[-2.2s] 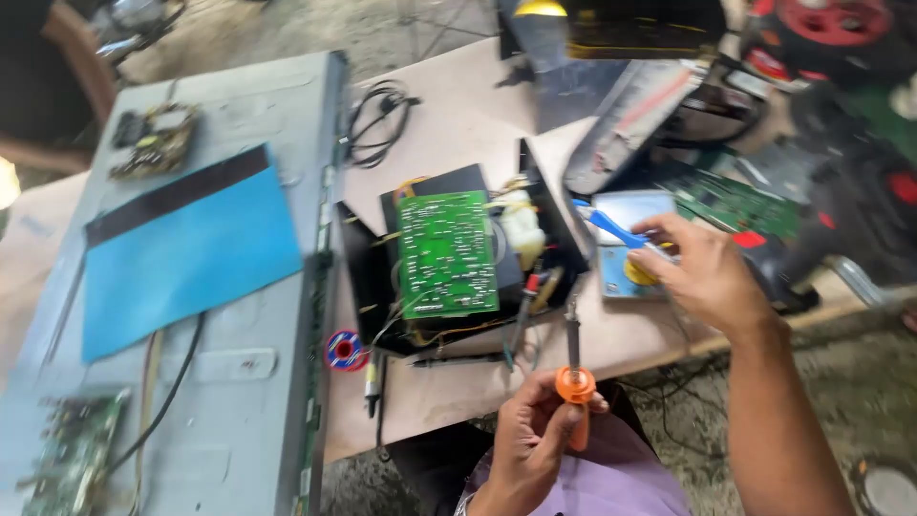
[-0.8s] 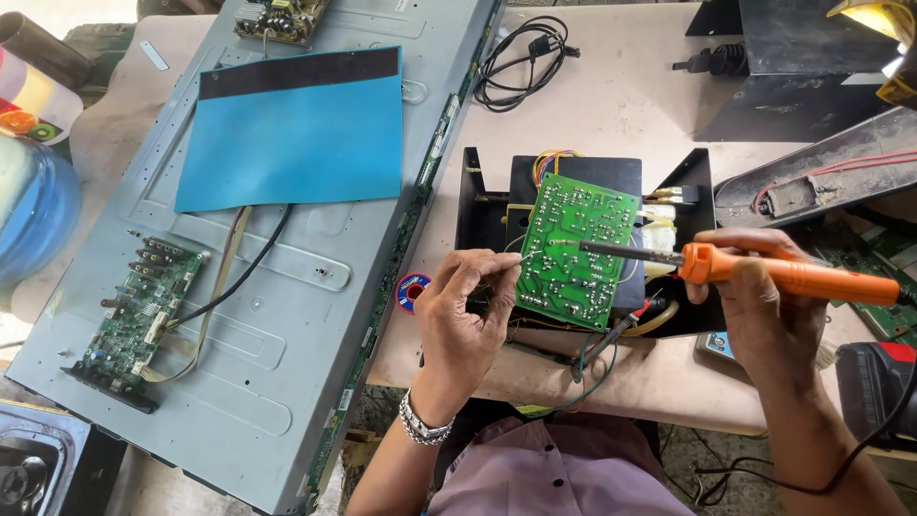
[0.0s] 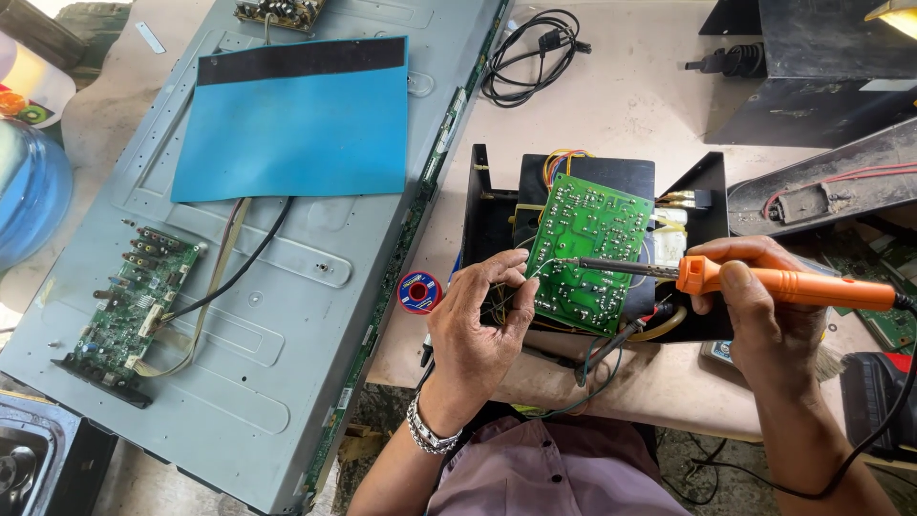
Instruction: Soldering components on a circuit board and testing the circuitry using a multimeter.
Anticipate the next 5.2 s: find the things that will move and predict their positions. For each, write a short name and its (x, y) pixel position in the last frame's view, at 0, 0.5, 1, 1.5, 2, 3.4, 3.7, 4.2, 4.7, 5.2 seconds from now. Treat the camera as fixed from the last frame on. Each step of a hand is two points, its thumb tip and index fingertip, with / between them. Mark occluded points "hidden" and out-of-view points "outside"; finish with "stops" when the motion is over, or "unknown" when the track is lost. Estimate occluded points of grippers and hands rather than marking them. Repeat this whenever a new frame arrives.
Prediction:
orange soldering iron: (719, 277) (717, 279) (716, 278) (717, 258) (713, 263) (732, 266) (758, 254) (799, 259) (793, 261) (803, 263)
thin solder wire: (536, 272) (537, 272) (535, 269) (521, 243) (530, 251) (518, 250) (515, 244) (520, 240) (410, 346) (463, 369)
left hand: (531, 280)/(521, 254) (532, 281)/(525, 258) (526, 280)/(519, 257) (511, 259)/(507, 246) (523, 261)/(521, 258) (512, 262)/(505, 259) (500, 254)/(501, 247) (505, 256)/(505, 250) (480, 369)/(475, 356) (552, 384)/(558, 373)
right hand: (728, 264)/(698, 260) (726, 263)/(699, 261) (725, 264)/(698, 260) (736, 248)/(702, 235) (727, 247)/(696, 246) (751, 252)/(718, 251) (792, 246)/(758, 226) (852, 247)/(795, 248) (847, 263)/(785, 242) (864, 275)/(800, 241)

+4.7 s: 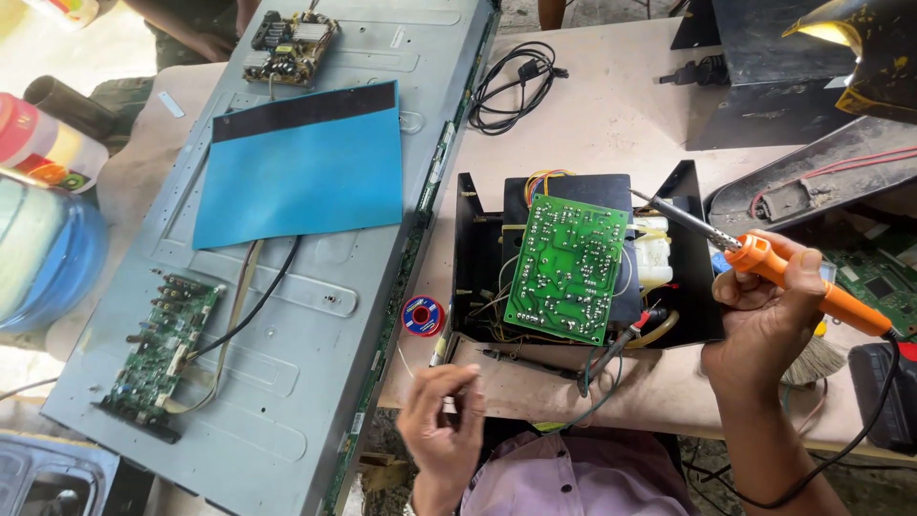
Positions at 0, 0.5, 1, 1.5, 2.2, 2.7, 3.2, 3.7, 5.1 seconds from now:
orange soldering iron: (764, 259) (773, 260) (770, 264) (761, 267) (755, 272) (749, 272) (750, 275) (798, 356) hidden
thin solder wire: (410, 367) (468, 387) (471, 394) (524, 355) (486, 340) (500, 346) (513, 352) hidden hidden
left hand: (477, 385)/(472, 373) (554, 397)/(559, 385) (555, 400)/(561, 389) (508, 375)/(511, 365) (470, 361)/(494, 342) (519, 360)/(536, 334) (503, 365)/(504, 355) (532, 384)/(534, 362) (539, 378)/(535, 362)
right hand: (811, 257)/(756, 242) (827, 268)/(770, 240) (825, 273)/(771, 242) (811, 277)/(759, 251) (802, 285)/(756, 255) (796, 290)/(751, 258) (794, 290)/(752, 261) (800, 360)/(817, 370) outside

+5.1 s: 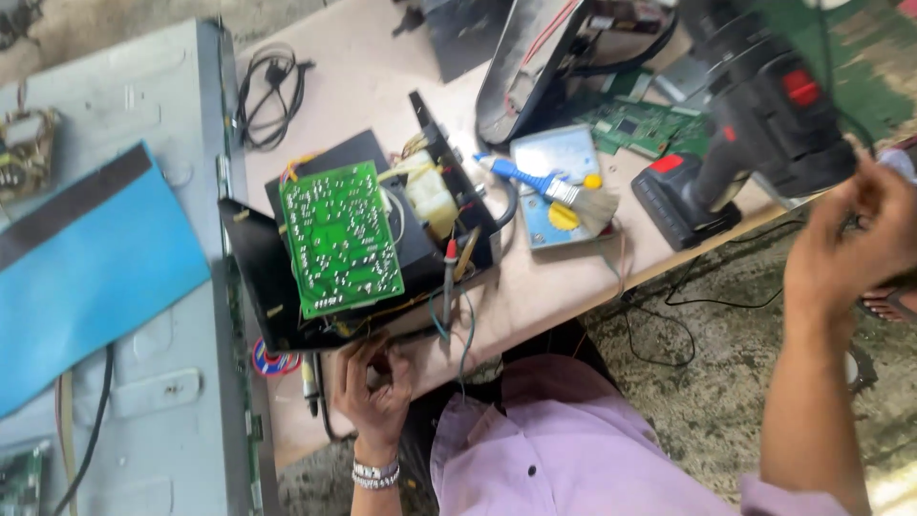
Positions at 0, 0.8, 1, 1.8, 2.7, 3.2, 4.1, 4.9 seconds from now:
red and gray multimeter probe: (449, 284) (441, 283) (441, 294) (545, 266) (439, 244) (447, 237) (443, 236) (436, 235)
left hand: (393, 348)/(384, 336) (446, 325)/(424, 306) (446, 332)/(433, 317) (373, 342)/(227, 304) (373, 295)/(262, 261) stops
right hand: (858, 189)/(864, 165) (526, 384)/(518, 386) (473, 325)/(443, 301) (486, 250)/(481, 223) (368, 266)/(360, 273) (380, 256)/(373, 269) (374, 258)/(371, 271) (364, 259)/(364, 271)

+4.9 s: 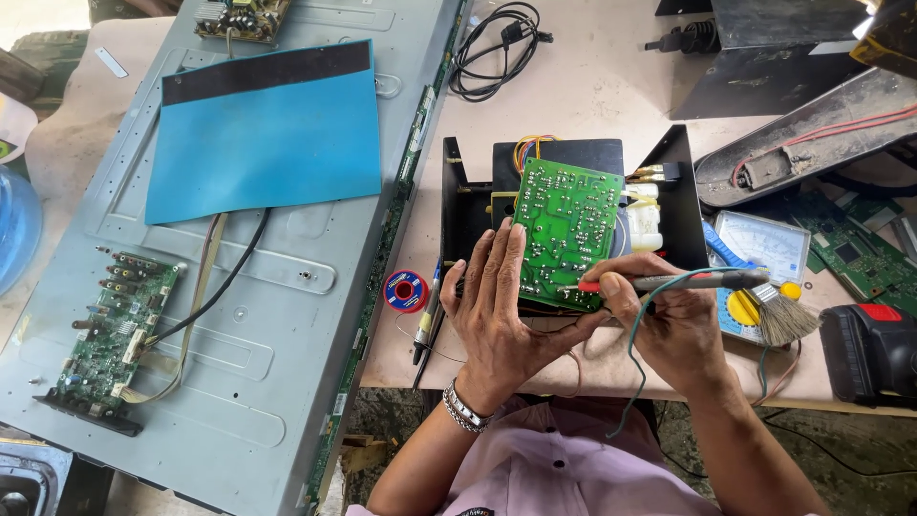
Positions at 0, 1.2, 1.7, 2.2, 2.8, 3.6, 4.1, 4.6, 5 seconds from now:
red and gray multimeter probe: (671, 282) (603, 385) (624, 376) (627, 351) (632, 351) (635, 345) (642, 347) (651, 345) (649, 346)
left hand: (605, 311)/(520, 232) (572, 308)/(519, 233) (583, 316)/(521, 232) (578, 312)/(524, 234) (581, 310)/(524, 232) (582, 304)/(522, 232) (591, 313)/(524, 234) (596, 308)/(523, 233) (598, 308)/(524, 234)
right hand: (608, 275)/(592, 282) (567, 333)/(568, 316) (577, 320)/(577, 308) (570, 315)/(563, 301) (574, 317)/(566, 303) (578, 306)/(570, 296) (587, 312)/(576, 301) (591, 310)/(583, 300) (593, 312)/(584, 297)

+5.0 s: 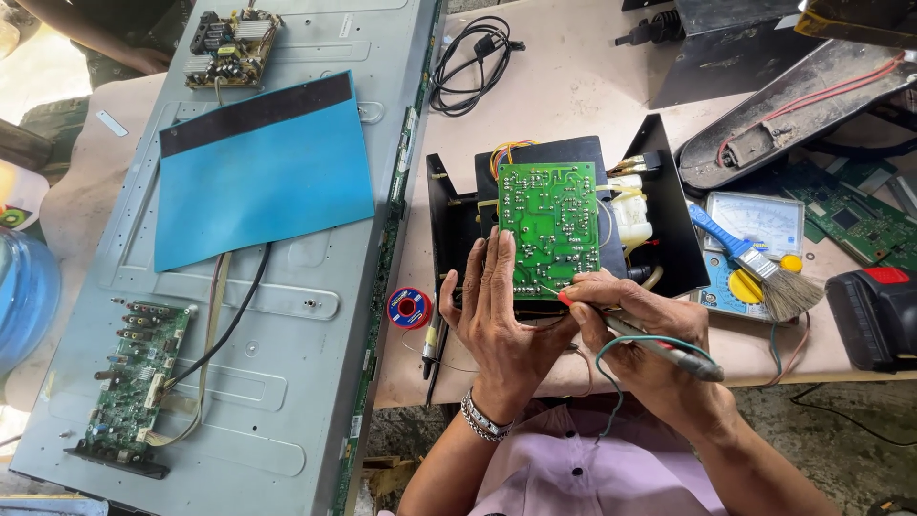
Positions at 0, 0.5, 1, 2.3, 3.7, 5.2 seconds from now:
red and gray multimeter probe: (639, 337) (637, 339) (632, 341) (592, 379) (584, 374) (584, 385)
left hand: (585, 304)/(507, 239) (585, 305)/(506, 239) (579, 317)/(507, 240) (549, 303)/(513, 239) (542, 297)/(511, 244) (534, 293)/(511, 244)
right hand: (580, 309)/(570, 295) (581, 306)/(568, 296) (575, 311)/(562, 298) (545, 330)/(541, 319) (537, 326)/(535, 315) (535, 338)/(531, 330)

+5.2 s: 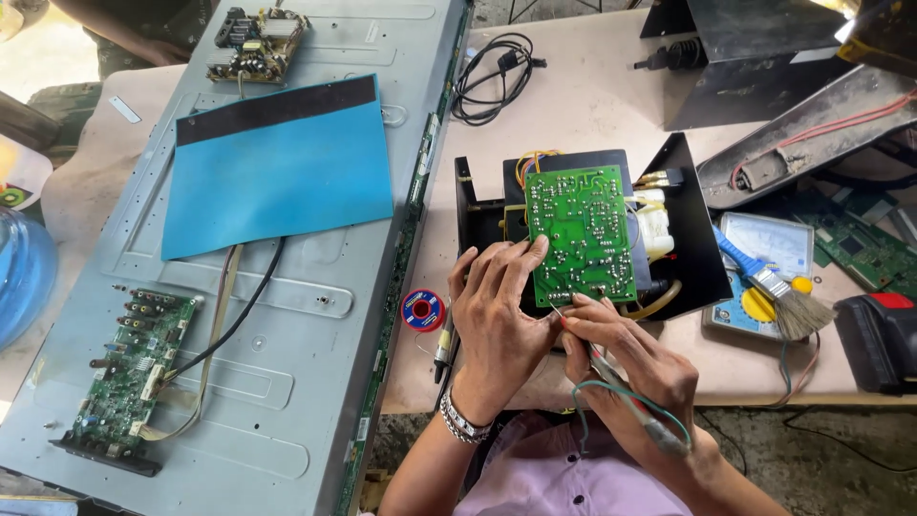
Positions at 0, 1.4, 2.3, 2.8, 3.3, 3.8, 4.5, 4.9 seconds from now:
red and gray multimeter probe: (618, 383) (660, 337) (663, 307) (665, 306) (613, 379) (604, 382) (621, 390) (617, 382)
left hand: (561, 294)/(542, 244) (585, 303)/(542, 243) (593, 301)/(544, 244) (595, 300)/(545, 243) (564, 291)/(544, 243) (557, 291)/(543, 244) (558, 299)/(545, 245) (569, 287)/(546, 244)
right hand: (567, 335)/(565, 327) (585, 322)/(583, 302) (592, 297)/(587, 296) (588, 295)/(585, 299) (563, 340)/(565, 317) (559, 345)/(561, 319) (579, 334)/(578, 328) (574, 334)/(573, 319)

